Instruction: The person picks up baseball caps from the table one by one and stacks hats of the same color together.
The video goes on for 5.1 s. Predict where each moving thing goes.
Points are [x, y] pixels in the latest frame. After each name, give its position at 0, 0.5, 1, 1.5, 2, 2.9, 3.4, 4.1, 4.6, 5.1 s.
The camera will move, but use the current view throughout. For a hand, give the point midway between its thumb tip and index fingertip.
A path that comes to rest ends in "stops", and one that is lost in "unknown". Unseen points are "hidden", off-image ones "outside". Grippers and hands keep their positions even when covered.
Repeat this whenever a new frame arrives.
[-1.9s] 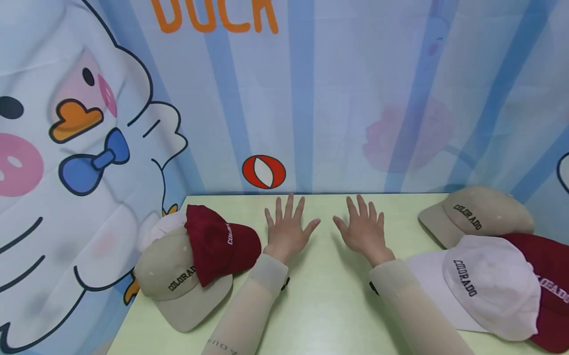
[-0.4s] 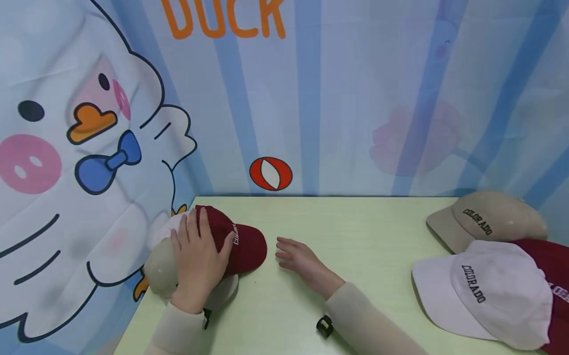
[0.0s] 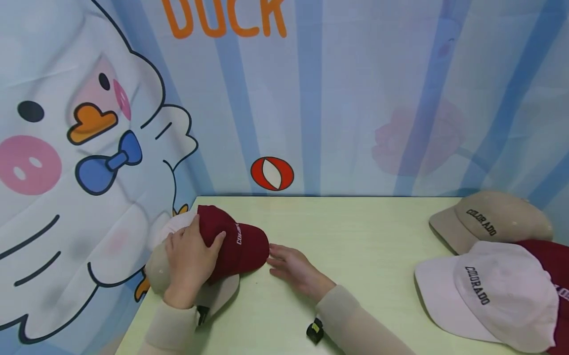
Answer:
dark red baseball cap: [233, 244] [239, 239] [256, 243] [281, 256] [292, 262] [298, 243] [296, 236] [291, 230] [288, 228] [287, 227]
left hand: [216, 220] [225, 208] [244, 203] [273, 208] [285, 206] [281, 198] [276, 191] [271, 189] stops
right hand: [271, 242] [273, 243] [284, 228] [297, 204] [308, 212] [317, 201] [315, 198] [313, 217] [306, 218] [307, 217]

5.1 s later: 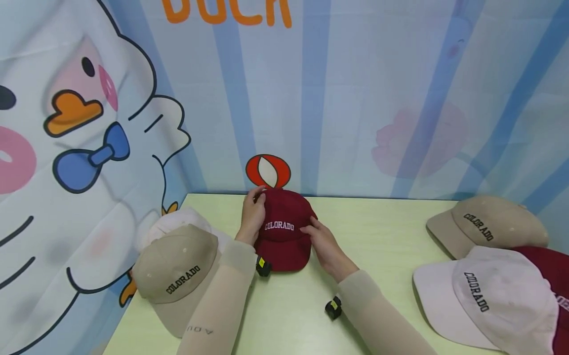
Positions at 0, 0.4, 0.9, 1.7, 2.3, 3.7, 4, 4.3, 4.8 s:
beige baseball cap: [180, 275] [180, 275] [180, 275] [180, 275] [188, 279] [206, 271] [215, 269] [228, 264] [254, 264]
left hand: [264, 189] [264, 191] [258, 211] [208, 239] [166, 245] [185, 232] [196, 227] [209, 223] [240, 217]
right hand: [304, 219] [304, 217] [291, 228] [251, 267] [241, 280] [256, 268] [263, 265] [272, 263] [294, 233]

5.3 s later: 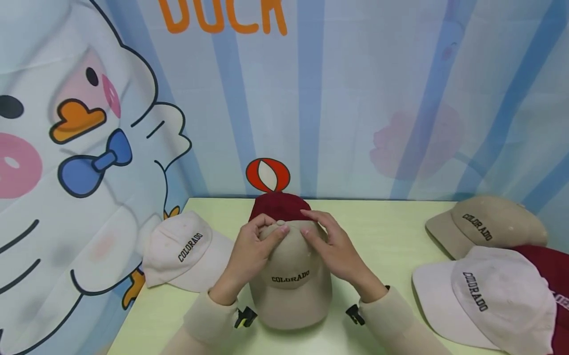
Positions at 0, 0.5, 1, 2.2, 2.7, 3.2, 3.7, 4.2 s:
beige baseball cap: [291, 273] [318, 270] [330, 260] [351, 234] stops
left hand: [284, 226] [312, 219] [322, 206] [325, 190] [328, 192] [327, 195] [328, 195] [334, 200]
right hand: [300, 218] [321, 218] [338, 210] [362, 192] [364, 193] [360, 193] [361, 193] [377, 189]

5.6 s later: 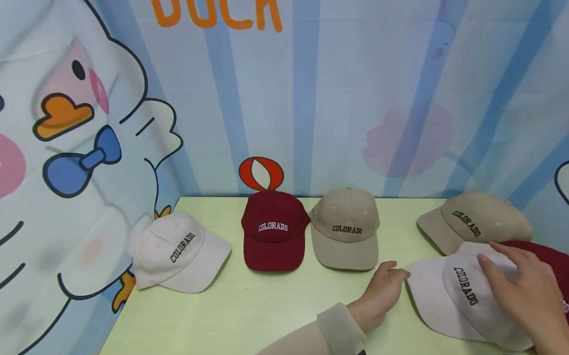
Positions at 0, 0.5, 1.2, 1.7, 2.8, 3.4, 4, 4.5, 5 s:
white baseball cap: [472, 293] [474, 291] [468, 284] [444, 276] [366, 289] [334, 296] [320, 299] stops
left hand: [394, 261] [402, 269] [410, 269] [391, 270] [337, 224] [319, 243] [299, 246] [296, 241] [293, 244]
right hand: [476, 243] [500, 267] [492, 249] [454, 239] [371, 237] [338, 243] [334, 257] [332, 255] [327, 250]

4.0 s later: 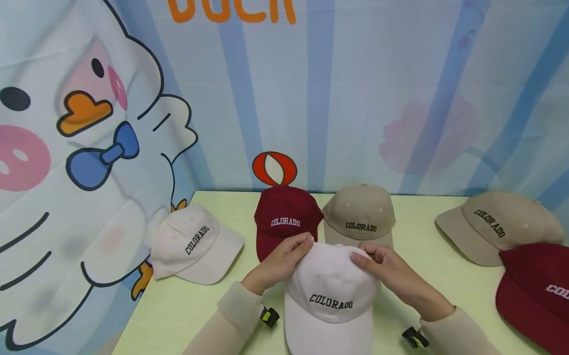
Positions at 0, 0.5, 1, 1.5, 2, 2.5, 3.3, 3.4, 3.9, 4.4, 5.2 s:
left hand: [311, 243] [308, 238] [305, 241] [304, 235] [272, 231] [221, 223] [178, 227] [176, 228] [169, 227] [178, 224] [182, 212]
right hand: [347, 255] [344, 253] [339, 248] [336, 237] [320, 234] [271, 248] [245, 251] [242, 254] [236, 262] [237, 265] [239, 265]

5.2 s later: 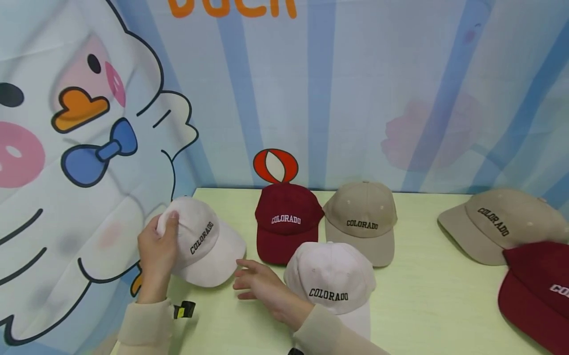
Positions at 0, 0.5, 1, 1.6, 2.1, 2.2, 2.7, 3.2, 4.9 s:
white baseball cap: [201, 242] [211, 245] [236, 262] [293, 288] [325, 296] [328, 298] [331, 302] [334, 303] [330, 291]
left hand: [181, 210] [201, 206] [228, 221] [288, 230] [314, 240] [315, 241] [321, 247] [316, 247] [466, 261]
right hand: [239, 263] [247, 241] [265, 211] [310, 228] [337, 241] [340, 243] [348, 251] [351, 253] [484, 259]

